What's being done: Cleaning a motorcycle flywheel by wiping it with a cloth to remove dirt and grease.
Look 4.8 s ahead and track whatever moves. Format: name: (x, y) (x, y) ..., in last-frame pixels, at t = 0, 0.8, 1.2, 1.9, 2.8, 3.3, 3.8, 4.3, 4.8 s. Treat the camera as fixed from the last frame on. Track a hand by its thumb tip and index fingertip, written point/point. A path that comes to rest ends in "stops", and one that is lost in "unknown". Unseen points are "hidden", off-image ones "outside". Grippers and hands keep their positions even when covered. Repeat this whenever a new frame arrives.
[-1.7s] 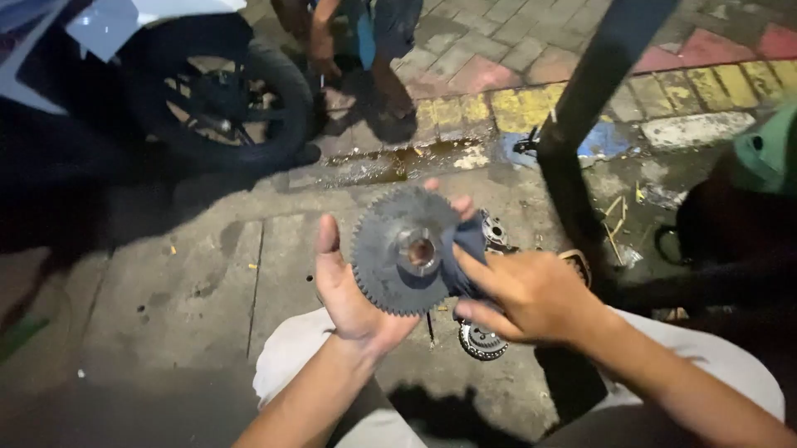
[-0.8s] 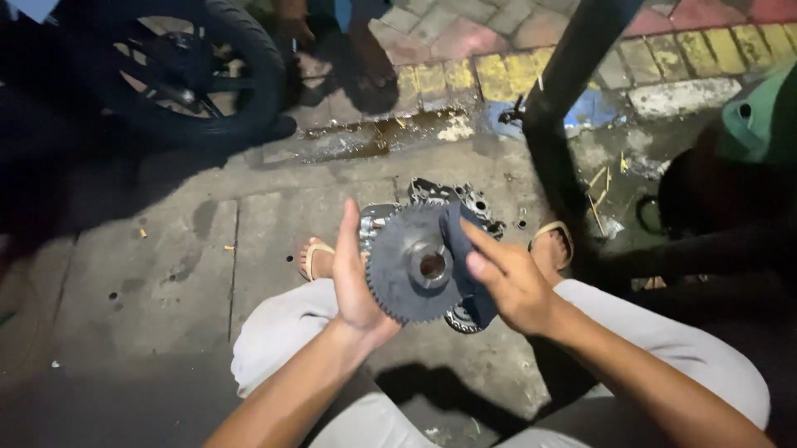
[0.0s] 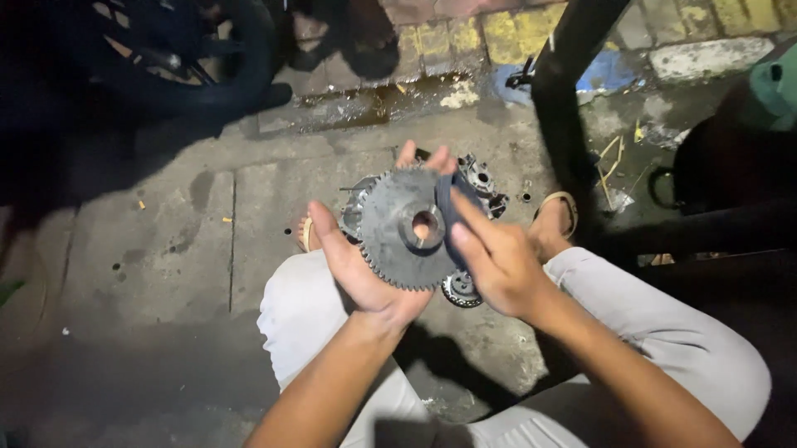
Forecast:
large toothed metal flywheel gear: (411, 229) (402, 235) (398, 245) (386, 246) (401, 255) (393, 277) (387, 256) (365, 255) (373, 250)
dark blue-grey wiping cloth: (456, 218) (408, 298) (399, 306) (397, 317) (449, 303) (448, 309) (436, 269) (417, 292) (412, 269)
left hand: (312, 204)/(412, 147) (364, 220)/(398, 163) (343, 202)/(406, 171) (318, 203)/(392, 172) (312, 234)/(418, 175) (332, 237)/(401, 166) (325, 232)/(400, 176) (289, 239)/(380, 168) (301, 227)/(401, 178)
right hand: (462, 236)/(451, 190) (404, 356)/(408, 283) (406, 356)/(395, 312) (412, 387)/(395, 306) (454, 289)/(446, 293) (451, 308)/(453, 311) (433, 300)/(432, 234) (417, 344)/(406, 284) (409, 335)/(408, 289)

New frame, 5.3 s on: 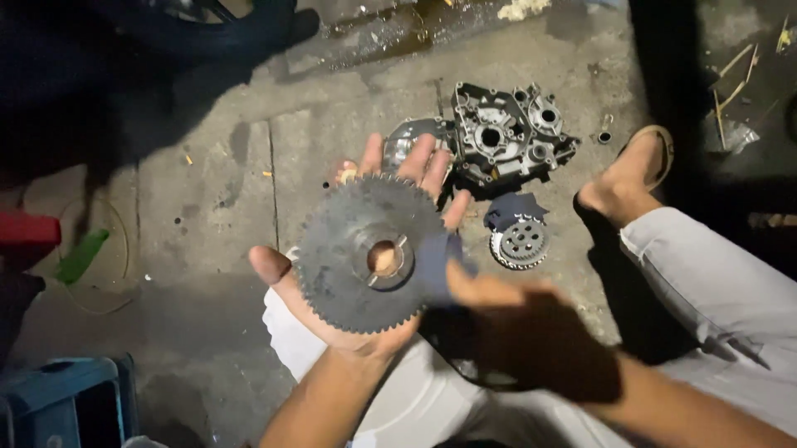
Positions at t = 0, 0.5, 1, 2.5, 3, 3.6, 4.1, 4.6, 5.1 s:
large toothed metal flywheel gear: (372, 254) (396, 259) (411, 257) (409, 244) (424, 240) (412, 243) (410, 245) (416, 248) (442, 245)
dark blue-grey wiping cloth: (438, 276) (451, 282) (463, 251) (444, 282) (461, 260) (457, 253) (435, 299) (428, 303) (428, 298)
left hand: (256, 248)/(379, 136) (292, 245)/(418, 143) (330, 238)/(431, 152) (362, 255)/(402, 141) (371, 234)/(430, 140) (340, 239)/(422, 129) (329, 240)/(420, 125) (352, 250)/(414, 137) (418, 248)/(433, 147)
right hand: (448, 335)/(437, 267) (447, 335)/(444, 280) (454, 333)/(445, 235) (514, 234)/(506, 191) (469, 290)/(457, 220) (464, 300)/(466, 222) (451, 334)/(426, 295) (448, 347)/(437, 324) (450, 370)/(442, 329)

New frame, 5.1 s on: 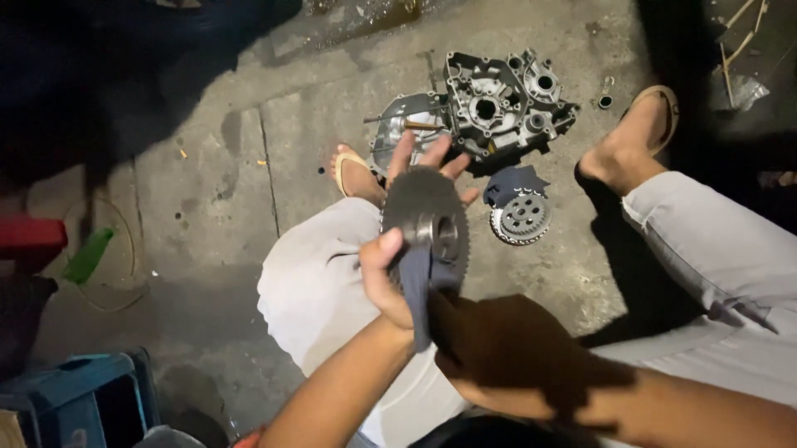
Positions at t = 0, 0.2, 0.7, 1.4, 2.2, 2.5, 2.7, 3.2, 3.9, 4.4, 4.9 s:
large toothed metal flywheel gear: (426, 233) (399, 226) (380, 251) (400, 252) (419, 260) (413, 250) (404, 247) (417, 252) (426, 251) (424, 247) (405, 244)
dark blue-grey wiping cloth: (423, 286) (410, 291) (433, 289) (445, 278) (459, 274) (461, 268) (455, 269) (464, 245) (464, 239) (461, 235) (458, 227)
left hand: (397, 238)/(413, 131) (346, 222)/(370, 125) (296, 276)/(342, 135) (332, 264)/(374, 142) (364, 300)/(385, 147) (350, 278)/(373, 138) (333, 271)/(358, 136) (360, 274)/(381, 139) (377, 269)/(418, 133) (376, 262)/(410, 132) (346, 259)/(368, 128)
right hand: (449, 357)/(439, 317) (444, 357)/(440, 337) (455, 339)/(428, 275) (473, 333)/(449, 274) (472, 344)/(459, 274) (472, 321)/(455, 284) (482, 341)/(454, 279) (495, 294)/(469, 248) (487, 308)/(456, 249) (492, 293)/(453, 237) (482, 289)/(445, 227)

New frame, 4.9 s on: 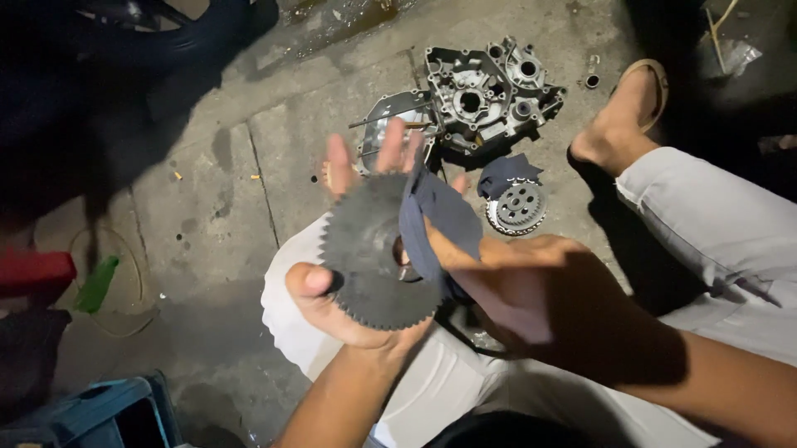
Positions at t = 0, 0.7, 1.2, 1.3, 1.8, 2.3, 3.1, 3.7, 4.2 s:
large toothed metal flywheel gear: (386, 251) (382, 249) (385, 247) (387, 244) (425, 233) (402, 245) (408, 260) (417, 251) (413, 233)
dark blue-grey wiping cloth: (440, 230) (467, 206) (540, 207) (543, 192) (470, 216) (450, 238) (495, 244) (491, 256) (461, 262)
left hand: (323, 274)/(342, 135) (308, 279)/(328, 131) (310, 272)/(333, 127) (313, 264)/(340, 122) (377, 221)/(424, 104) (352, 238)/(377, 123) (378, 262)/(401, 132) (394, 267)/(418, 125) (377, 232)/(404, 124)
right hand: (469, 291)/(426, 231) (488, 256)/(466, 162) (545, 209)/(527, 217) (535, 192)/(536, 183) (474, 243)/(448, 205) (438, 277)/(440, 250) (491, 260)/(489, 238) (489, 246)/(489, 234) (444, 245)/(449, 251)

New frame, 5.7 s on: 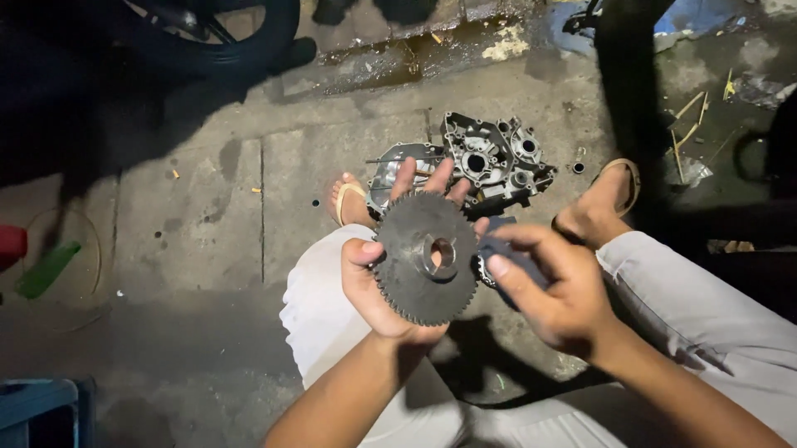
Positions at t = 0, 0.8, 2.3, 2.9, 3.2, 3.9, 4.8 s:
large toothed metal flywheel gear: (426, 258) (420, 257) (426, 259) (440, 264) (451, 264) (456, 267) (463, 275)
dark blue-grey wiping cloth: (511, 259) (545, 197) (486, 306) (498, 298) (503, 296) (502, 298) (524, 309)
left hand: (375, 244)/(413, 157) (363, 246)/(402, 158) (377, 248)/(405, 166) (401, 247)/(430, 175) (429, 246)/(443, 180) (433, 243)/(462, 182) (425, 219)/(488, 196)
right hand: (501, 272)/(496, 244) (584, 190)/(566, 165) (475, 312)/(449, 292) (470, 302)/(475, 265) (475, 293)/(479, 273) (479, 301)/(476, 279) (489, 303)/(490, 280)

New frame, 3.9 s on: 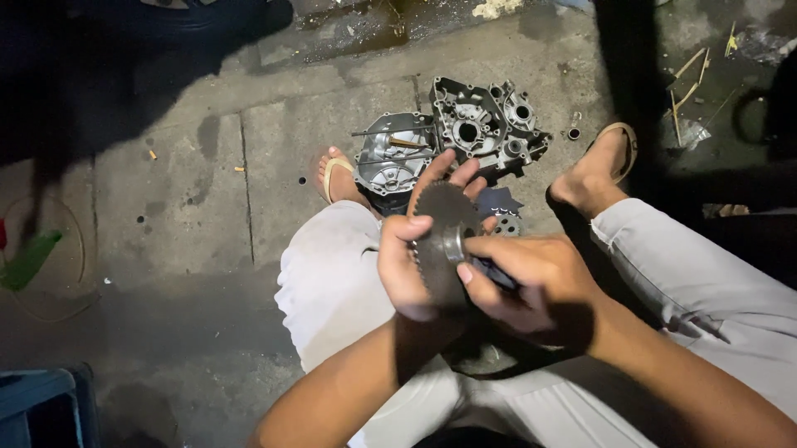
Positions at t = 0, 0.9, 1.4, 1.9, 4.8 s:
dark blue-grey wiping cloth: (494, 274) (517, 285) (543, 245) (536, 209) hidden
left hand: (420, 220)/(450, 153) (412, 194)/(479, 166) (396, 190)/(464, 168) (400, 191)/(464, 167) (397, 165)/(451, 155)
right hand: (470, 279)/(466, 255) (480, 280)/(481, 256) (524, 234)/(511, 200) (549, 210)/(553, 149) unknown

